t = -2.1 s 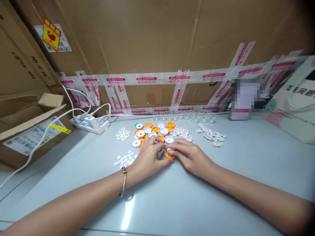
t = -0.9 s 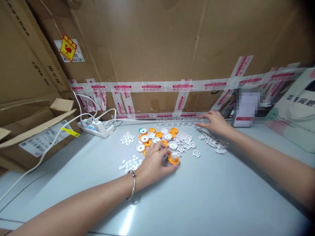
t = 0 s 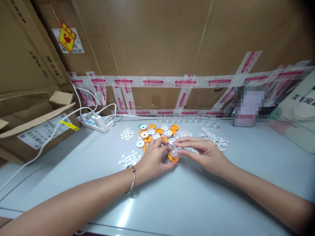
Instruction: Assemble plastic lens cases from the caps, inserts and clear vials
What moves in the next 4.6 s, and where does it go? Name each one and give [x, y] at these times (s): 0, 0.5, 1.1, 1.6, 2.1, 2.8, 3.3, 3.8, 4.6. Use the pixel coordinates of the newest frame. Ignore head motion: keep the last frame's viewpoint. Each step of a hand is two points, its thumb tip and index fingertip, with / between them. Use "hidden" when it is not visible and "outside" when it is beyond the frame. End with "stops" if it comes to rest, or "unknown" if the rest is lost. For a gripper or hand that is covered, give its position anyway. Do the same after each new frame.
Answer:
orange and white cap with lens basket insert: [173, 157] [173, 157] [172, 158] [172, 157] [174, 159] [176, 147] [180, 148] [181, 151] [178, 149]
clear plastic vial: [175, 150] [175, 151] [173, 152] [173, 152] [175, 153] [173, 139] [175, 139] [177, 141] [173, 140]
left hand: [177, 163]/[175, 154] [177, 163]/[174, 156] [177, 163]/[175, 158] [177, 162]/[176, 158] [179, 164]/[177, 158] [181, 154]/[179, 147] [183, 149]/[186, 149] [184, 154]/[186, 155] [183, 154]/[173, 149]
right hand: [178, 152]/[173, 147] [178, 155]/[170, 150] [178, 157]/[171, 155] [178, 158]/[173, 155] [177, 158]/[177, 156] [181, 150]/[176, 146] [184, 148]/[178, 146] [186, 151]/[180, 149] [183, 146]/[178, 144]

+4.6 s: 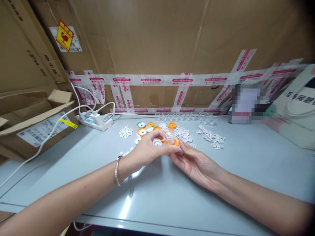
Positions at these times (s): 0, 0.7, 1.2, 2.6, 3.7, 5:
left hand: [178, 149]/[169, 144] [179, 146]/[172, 145] [180, 148]/[173, 147] [179, 144]/[179, 145] [178, 146]/[181, 149] [179, 145]/[179, 146]
right hand: [179, 141]/[174, 139] [177, 146]/[173, 141] [179, 147]/[181, 147] [178, 142]/[168, 150] [182, 147]/[173, 149] [180, 145]/[178, 145]

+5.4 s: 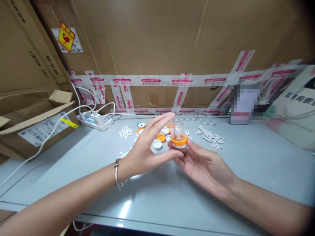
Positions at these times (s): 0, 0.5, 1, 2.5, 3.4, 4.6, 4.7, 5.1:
orange and white cap with lens basket insert: [179, 141] [174, 146] [164, 136] [161, 140] [162, 137] [164, 145] [164, 144] [166, 148]
clear plastic vial: [177, 128] [173, 134] [166, 125] [166, 132] [171, 136] [174, 146] [174, 144] [177, 147]
left hand: [180, 156]/[176, 116] [170, 146]/[176, 126] [167, 144]/[166, 114] [157, 136]/[171, 137] [164, 145]/[166, 135] [164, 153]/[162, 148] [165, 150]/[166, 147] [165, 150]/[176, 144]
right hand: [186, 138]/[177, 134] [181, 142]/[170, 142] [166, 130]/[156, 127] [160, 140]/[159, 147] [167, 135]/[163, 133] [164, 145]/[168, 146] [164, 147]/[167, 143] [169, 155]/[171, 148]

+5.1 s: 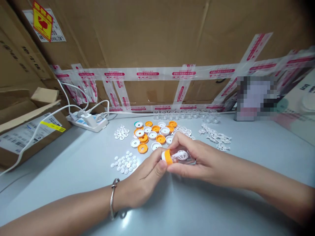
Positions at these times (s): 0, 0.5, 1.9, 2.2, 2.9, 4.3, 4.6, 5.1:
orange and white cap with lens basket insert: [167, 157] [169, 154] hidden [272, 128] stops
clear plastic vial: [181, 157] [177, 144] hidden [278, 121] stops
left hand: [166, 160]/[179, 152] [163, 149]/[181, 161] [185, 192]/[193, 199] [163, 168]/[163, 173] [96, 136]/[98, 138] [171, 165]/[174, 169] [169, 162]/[172, 160] [118, 139]/[118, 140]
right hand: [171, 169]/[174, 158] [167, 163]/[169, 153] unknown

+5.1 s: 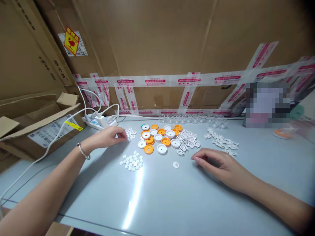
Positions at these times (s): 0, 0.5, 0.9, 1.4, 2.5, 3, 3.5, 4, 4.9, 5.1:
round white cap: [142, 144] [142, 143] [141, 141] [177, 163] stops
left hand: [128, 139]/[127, 140] [144, 146]/[144, 147] [139, 143]/[140, 146] [170, 162]/[173, 167] [169, 164]/[176, 169] [144, 139]/[147, 142] [114, 141]/[115, 142] [112, 142]/[113, 142] [115, 140]/[114, 143] [115, 138]/[114, 141]
right hand: [196, 160]/[195, 165] [196, 162]/[196, 166] [197, 161]/[196, 165] [190, 166]/[184, 160] [186, 170]/[182, 169] [182, 166]/[187, 157] [184, 171]/[181, 157] [185, 171]/[182, 157] stops

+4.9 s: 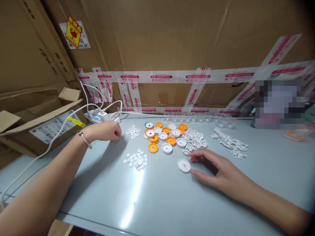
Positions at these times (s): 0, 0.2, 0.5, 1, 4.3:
round white cap: [184, 165] [184, 165] [184, 165] [185, 165] [188, 181]
left hand: [118, 138]/[117, 141] [118, 136]/[117, 139] [150, 141]/[151, 143] [181, 163]/[181, 165] [180, 178]/[187, 173]
right hand: [193, 170]/[189, 158] [193, 170]/[189, 159] [191, 172]/[186, 157] [187, 170]/[183, 161] [196, 176]/[191, 166]

